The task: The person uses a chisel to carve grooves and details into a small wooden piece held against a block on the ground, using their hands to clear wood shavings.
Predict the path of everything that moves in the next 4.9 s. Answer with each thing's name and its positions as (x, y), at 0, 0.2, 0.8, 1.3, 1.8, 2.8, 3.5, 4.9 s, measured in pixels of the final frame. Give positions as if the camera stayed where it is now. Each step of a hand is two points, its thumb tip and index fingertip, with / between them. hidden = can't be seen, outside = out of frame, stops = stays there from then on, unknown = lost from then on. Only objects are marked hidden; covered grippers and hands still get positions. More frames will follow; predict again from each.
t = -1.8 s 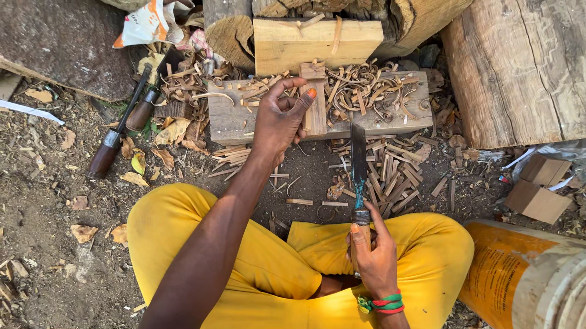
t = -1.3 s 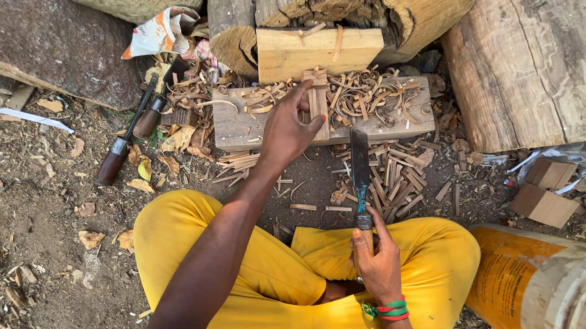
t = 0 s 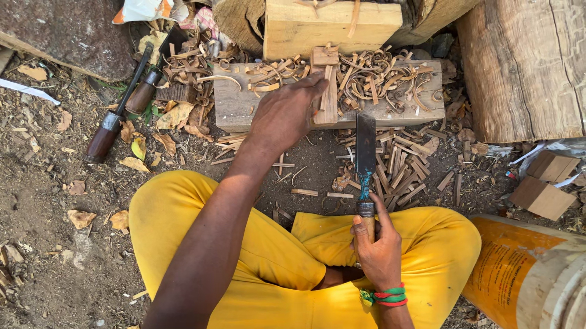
wide flat chisel with wooden handle: (365, 186) (365, 185) (365, 186) (365, 186) (364, 186) (365, 186) (344, 189) (336, 187)
left hand: (305, 111)/(325, 82) (307, 108)/(330, 91) (308, 113)/(329, 90) (317, 111)/(326, 95) (315, 111)/(329, 97) (325, 115)/(326, 105) (306, 118)/(328, 100) (305, 119)/(328, 99)
right hand: (354, 218)/(367, 194) (353, 219)/(367, 195) (352, 218)/(366, 195) (351, 218)/(367, 194) (351, 218)/(367, 196) (352, 219)/(368, 197) (338, 228)/(352, 200) (331, 226)/(342, 197)

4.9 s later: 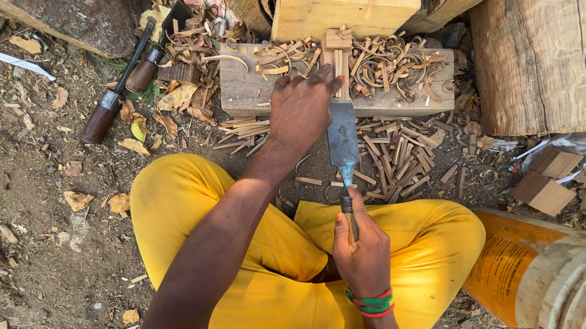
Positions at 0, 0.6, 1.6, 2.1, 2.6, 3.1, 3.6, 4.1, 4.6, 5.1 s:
wide flat chisel with wooden handle: (346, 175) (347, 174) (340, 146) (356, 143) (359, 181) (350, 170) (347, 165) (342, 156) (339, 116) (389, 166)
left hand: (315, 104)/(339, 83) (318, 102)/(339, 82) (340, 123)/(344, 96) (310, 81)/(330, 58) (316, 87)/(338, 65) (320, 90)/(339, 69) (316, 94)/(333, 67) (341, 140)/(339, 109) (332, 116)/(336, 86) (312, 79)/(324, 66)
right hand: (340, 215)/(352, 186) (340, 214)/(353, 185) (331, 182)/(341, 156) (346, 173)/(356, 150) (350, 219)/(367, 192) (342, 209)/(356, 182) (338, 205)/(350, 176) (336, 205)/(349, 175) (326, 158)/(340, 130) (368, 196)/(384, 172)

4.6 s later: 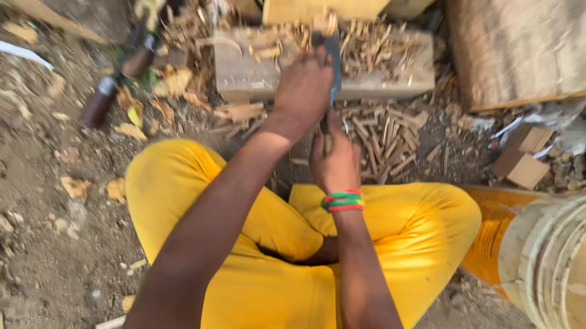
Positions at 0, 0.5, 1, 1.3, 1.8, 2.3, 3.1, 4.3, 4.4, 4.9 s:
wide flat chisel with wooden handle: (330, 96) (379, 140) (358, 139) (360, 139) (345, 145) (337, 141) (330, 130) (358, 141) stops
left hand: (323, 97)/(326, 69) (303, 61)/(313, 48) (317, 79)/(321, 63) (320, 77)/(323, 63) (303, 76)/(326, 61) (304, 85)/(323, 63) (329, 116)/(331, 92) (301, 48)/(314, 18) (292, 42)/(294, 17) (315, 79)/(325, 64)
right hand: (320, 135)/(332, 108) (361, 169)/(375, 147) (346, 170)/(358, 150) (346, 171)/(359, 150) (339, 180)/(350, 153) (333, 177)/(343, 152) (323, 168)/(335, 141) (349, 175)/(360, 154) stops

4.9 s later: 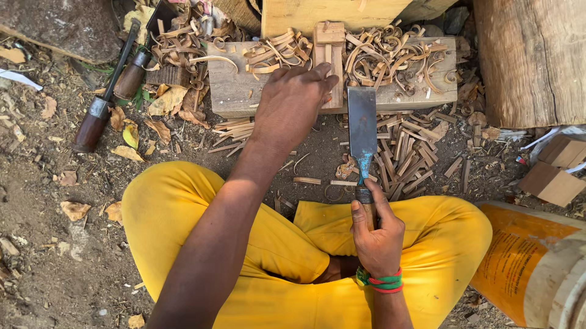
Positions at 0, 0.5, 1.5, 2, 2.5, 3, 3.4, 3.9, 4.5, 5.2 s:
wide flat chisel with wooden handle: (363, 167) (357, 166) (353, 171) (343, 169) (341, 169) (340, 169) (340, 169) (340, 144) (357, 137) (353, 173)
left hand: (321, 98)/(334, 81) (322, 93)/(321, 83) (304, 92)/(328, 80) (308, 97)/(331, 78) (309, 95)/(330, 78) (309, 96)/(330, 77) (314, 93)/(332, 74) (341, 130)/(341, 122) (284, 76)/(293, 69) (309, 90)/(331, 74)
right hand: (353, 204)/(364, 181) (347, 203)/(359, 176) (347, 210)/(357, 185) (337, 210)/(348, 183) (334, 209)/(345, 182) (334, 209)/(345, 181) (333, 209)/(343, 176) (332, 185)/(343, 155) (342, 171)/(355, 145) (343, 212)/(355, 189)

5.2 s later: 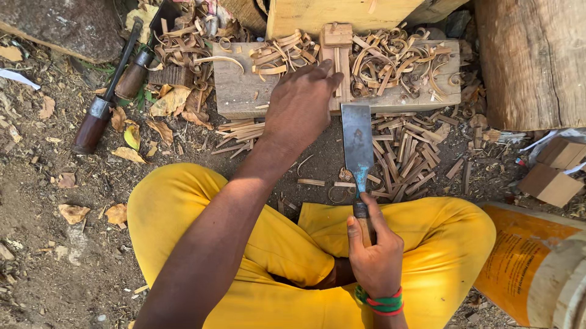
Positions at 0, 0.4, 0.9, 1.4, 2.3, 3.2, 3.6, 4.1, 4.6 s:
wide flat chisel with wooden handle: (360, 179) (357, 177) (355, 175) (346, 175) (353, 171) (356, 155) (345, 160) (339, 129) (374, 172)
left hand: (316, 96)/(338, 80) (318, 97)/(340, 81) (325, 102)/(339, 82) (321, 100)/(338, 79) (321, 102)/(335, 77) (324, 79)/(340, 71) (347, 134)/(345, 123) (343, 105)/(347, 87) (316, 83)/(336, 61)
right hand: (350, 219)/(362, 195) (346, 219)/(360, 191) (346, 216)/(359, 189) (340, 216)/(350, 191) (352, 208)/(359, 187) (350, 193)/(358, 170) (340, 196)/(351, 171) (331, 164)/(343, 136) (366, 211)/(377, 183)

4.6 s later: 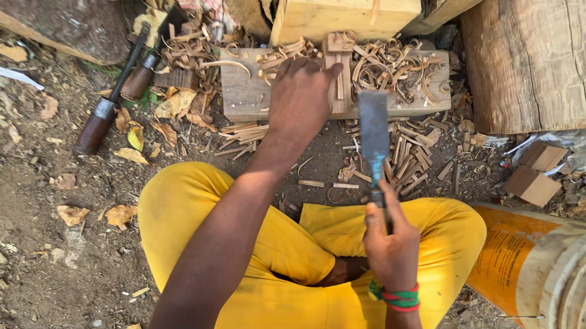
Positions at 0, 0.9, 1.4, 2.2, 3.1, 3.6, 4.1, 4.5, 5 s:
wide flat chisel with wooden handle: (376, 171) (357, 172) (357, 170) (344, 142) (376, 168) (362, 172) (358, 173) (356, 170) (352, 172)
small thin wooden strip: (340, 77) (343, 75) (343, 74) (338, 62) (341, 74) stops
left hand: (320, 85)/(339, 65) (325, 96)/(343, 77) (324, 97)/(343, 76) (346, 117)/(342, 92) (339, 103)/(343, 87) (331, 100)/(342, 82) (318, 102)/(342, 82) stops
right hand: (369, 208)/(378, 182) (355, 209)/(363, 187) (354, 207)/(363, 183) (341, 174)/(350, 148) (367, 202)/(373, 182) (355, 210)/(367, 183) (352, 211)/(363, 186) (351, 209)/(361, 181) (349, 212)/(358, 187)

